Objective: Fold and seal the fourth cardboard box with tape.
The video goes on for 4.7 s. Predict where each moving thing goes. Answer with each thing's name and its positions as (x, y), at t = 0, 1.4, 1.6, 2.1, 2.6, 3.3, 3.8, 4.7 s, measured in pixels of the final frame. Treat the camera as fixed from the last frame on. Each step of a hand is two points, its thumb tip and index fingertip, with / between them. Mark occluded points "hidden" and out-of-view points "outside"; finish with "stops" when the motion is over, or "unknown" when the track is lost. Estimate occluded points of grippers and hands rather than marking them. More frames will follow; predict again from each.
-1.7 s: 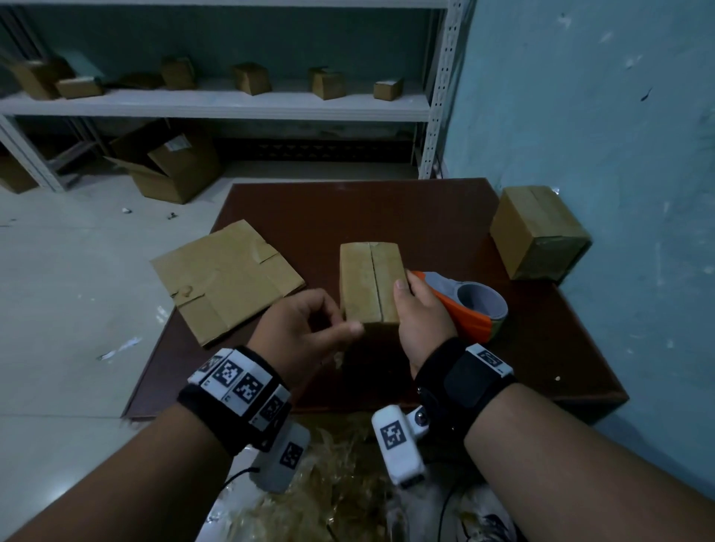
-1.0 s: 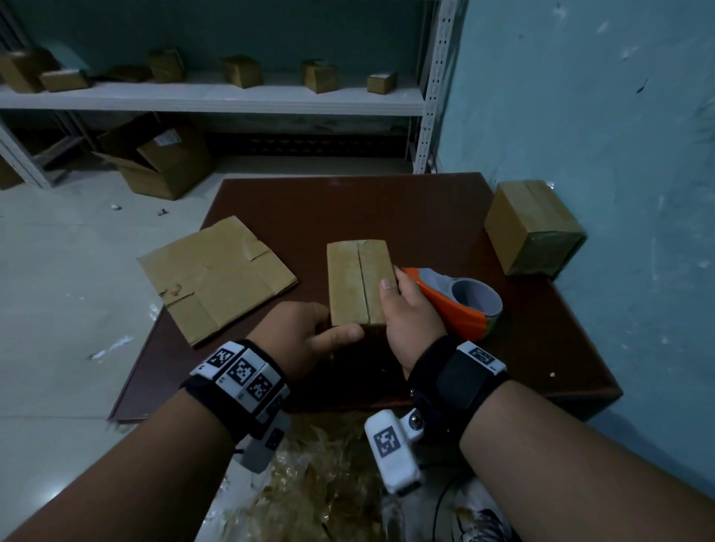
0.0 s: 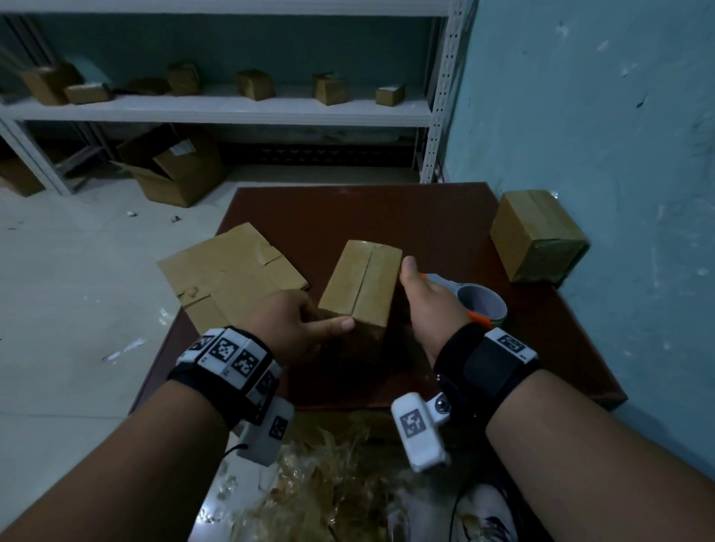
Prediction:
small cardboard box: (361, 294) (349, 301) (354, 286) (348, 298) (348, 298) (348, 298) (351, 288) (353, 281)
orange tape dispenser: (471, 302) (451, 287) (456, 293) (424, 312) (428, 318) (436, 315) (428, 305) (443, 299)
left hand: (357, 324)/(318, 333) (391, 322)/(343, 303) (371, 330)/(368, 293) (374, 311)/(366, 314) (344, 324)/(333, 329) (328, 324)/(311, 335) (352, 324)/(362, 302) (347, 325)/(361, 302)
right hand: (396, 264)/(395, 274) (469, 313)/(439, 259) (474, 318)/(438, 257) (438, 335)/(403, 269) (444, 337)/(414, 267) (445, 330)/(422, 265) (437, 320)/(417, 257) (436, 301)/(436, 262)

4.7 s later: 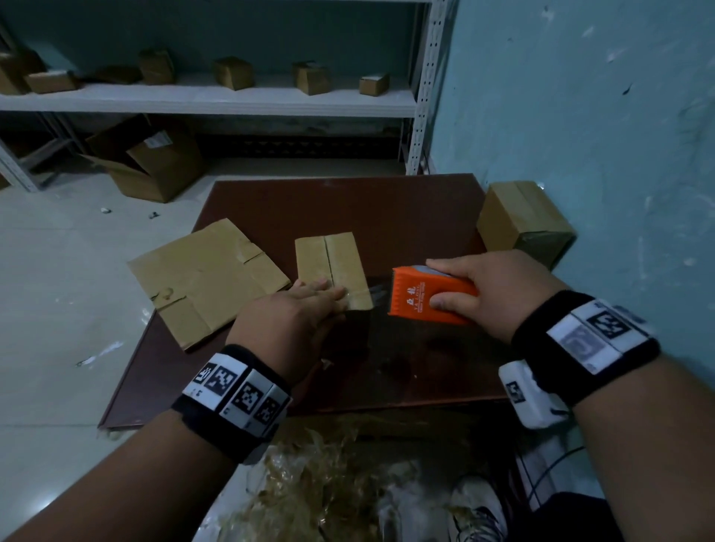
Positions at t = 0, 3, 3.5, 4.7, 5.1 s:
small cardboard box: (333, 279) (342, 300) (347, 295) (462, 198) (475, 210)
orange tape dispenser: (430, 294) (448, 298) stops
left hand: (331, 325)/(345, 300) (352, 317)/(307, 275) (327, 297)/(321, 289) (453, 220)/(430, 194) (478, 221)/(475, 218)
right hand: (422, 296)/(422, 256) (363, 280)/(362, 279) (342, 302)/(360, 280) (523, 198)/(509, 197) (518, 229)/(519, 241)

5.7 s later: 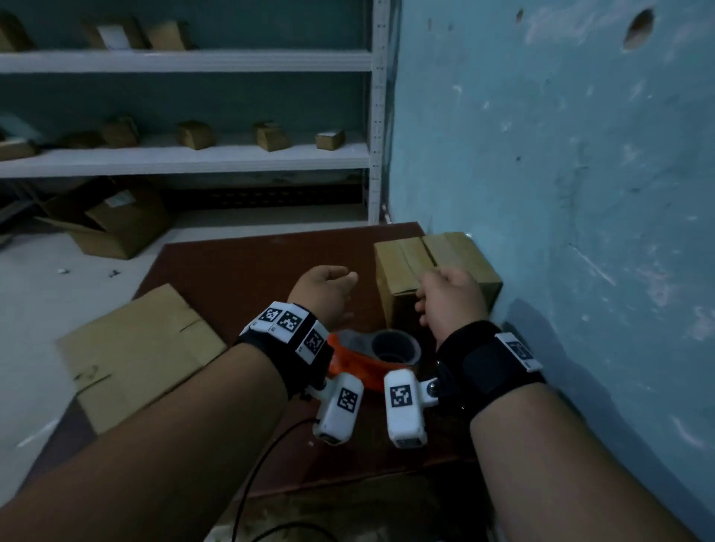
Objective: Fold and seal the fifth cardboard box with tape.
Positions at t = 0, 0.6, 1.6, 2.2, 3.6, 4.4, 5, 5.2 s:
small cardboard box: (403, 274) (354, 291) stops
orange tape dispenser: (373, 355) (373, 355) (373, 355) (373, 355) (373, 355) (373, 355) (354, 357) (356, 356)
foldable cardboard box: (140, 353) (140, 353) (150, 337) (207, 318) (254, 380) (233, 395) (249, 394) (251, 391)
left hand: (354, 272)/(349, 272) (57, 371)/(47, 368) (108, 361)/(84, 346) (158, 362)/(109, 344) (179, 342)/(212, 333) (195, 335)/(197, 331) (210, 335)/(202, 333) (208, 334)/(202, 333)
right hand: (421, 275)/(417, 290) (218, 335)/(224, 333) (226, 329)/(247, 320) (271, 327)/(268, 312) (267, 355)/(288, 321) (255, 375)/(259, 341) (345, 346)/(369, 308) (356, 370)/(366, 329)

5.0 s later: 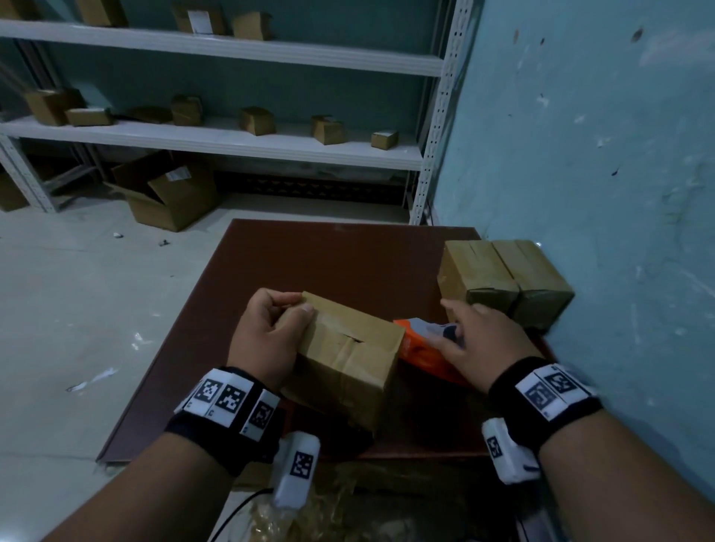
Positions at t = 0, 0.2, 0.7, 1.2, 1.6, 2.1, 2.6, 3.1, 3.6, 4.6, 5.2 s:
orange tape dispenser: (427, 343) (423, 344) (450, 278) (394, 299) (383, 301) (366, 308) (337, 315) (346, 312) (354, 314) (470, 356) (463, 371)
foldable cardboard box: (341, 361) (343, 359) (351, 366) (338, 369) (328, 377) (328, 377) (323, 380) (325, 374) (336, 375) (363, 375) (378, 371)
left hand: (308, 302)/(300, 300) (307, 301)/(300, 300) (316, 309)/(312, 306) (267, 268)/(324, 300) (314, 283)/(321, 304) (307, 287)/(311, 301) (291, 311)/(281, 329) (314, 326)/(321, 318) (331, 332)/(331, 323) (333, 332)/(329, 321) (380, 353)/(351, 296)
right hand: (425, 330)/(444, 299) (427, 355)/(436, 319) (444, 234)/(448, 266) (396, 256)/(395, 289) (385, 254)/(381, 287) (362, 261)/(362, 291) (327, 267)/(328, 281) (335, 262)/(334, 280) (345, 265)/(344, 279) (474, 314)/(469, 319) (474, 336)/(470, 332)

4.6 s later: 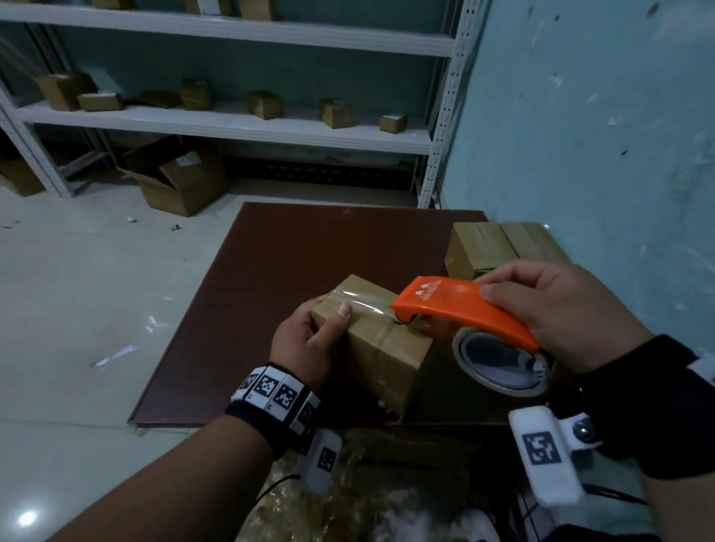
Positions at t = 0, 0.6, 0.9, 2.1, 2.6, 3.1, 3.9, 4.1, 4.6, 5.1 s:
orange tape dispenser: (475, 330) (513, 330) (534, 314) (514, 321) (495, 333) (489, 360) (493, 285) (467, 287) stops
foldable cardboard box: (372, 344) (387, 339) (379, 331) (389, 327) (383, 343) (384, 340) (379, 330) (381, 334) (383, 341) (381, 342)
left hand: (344, 304)/(340, 296) (389, 322)/(361, 271) (438, 387)/(397, 286) (423, 371)/(395, 301) (411, 371)/(373, 336) (416, 369)/(388, 314) (354, 283)/(324, 271) (380, 308)/(352, 290) (337, 302)/(343, 305) unknown
right hand: (479, 285)/(474, 290) (479, 306)/(475, 303) (468, 307)/(469, 300) (464, 315)/(486, 316) (443, 330)/(473, 330) (447, 340)/(473, 343) (485, 282)/(504, 255) (450, 286)/(439, 290) (437, 307)/(420, 324) (438, 309)/(421, 307)

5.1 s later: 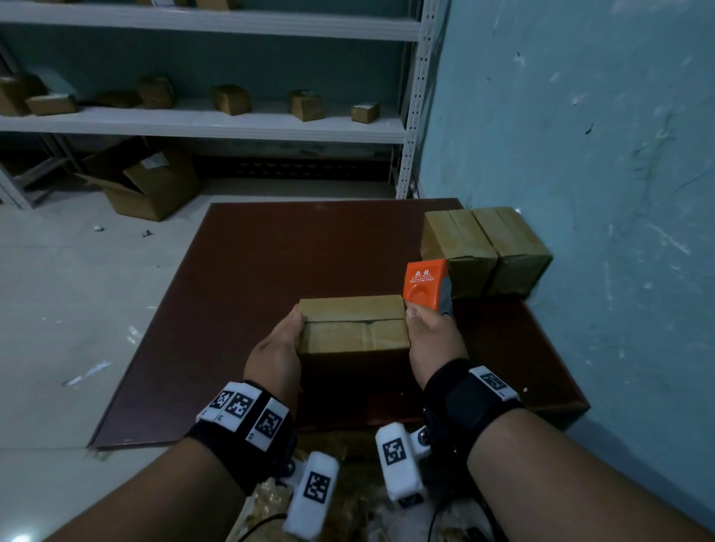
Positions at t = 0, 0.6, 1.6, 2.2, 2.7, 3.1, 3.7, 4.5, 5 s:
orange tape dispenser: (428, 291) (428, 291) (428, 291) (428, 291) (428, 291) (428, 291) (360, 314) (403, 295) (370, 320)
foldable cardboard box: (354, 342) (351, 346) (349, 338) (327, 311) (320, 319) (311, 295) (321, 286) (274, 336) (275, 316)
right hand: (411, 304)/(394, 302) (387, 295)/(388, 314) (400, 284)/(382, 314) (393, 292)/(382, 288) (382, 306)/(375, 297) (374, 312)/(358, 314) (342, 339)/(335, 334) (420, 271)/(416, 268) (393, 317)/(386, 286)

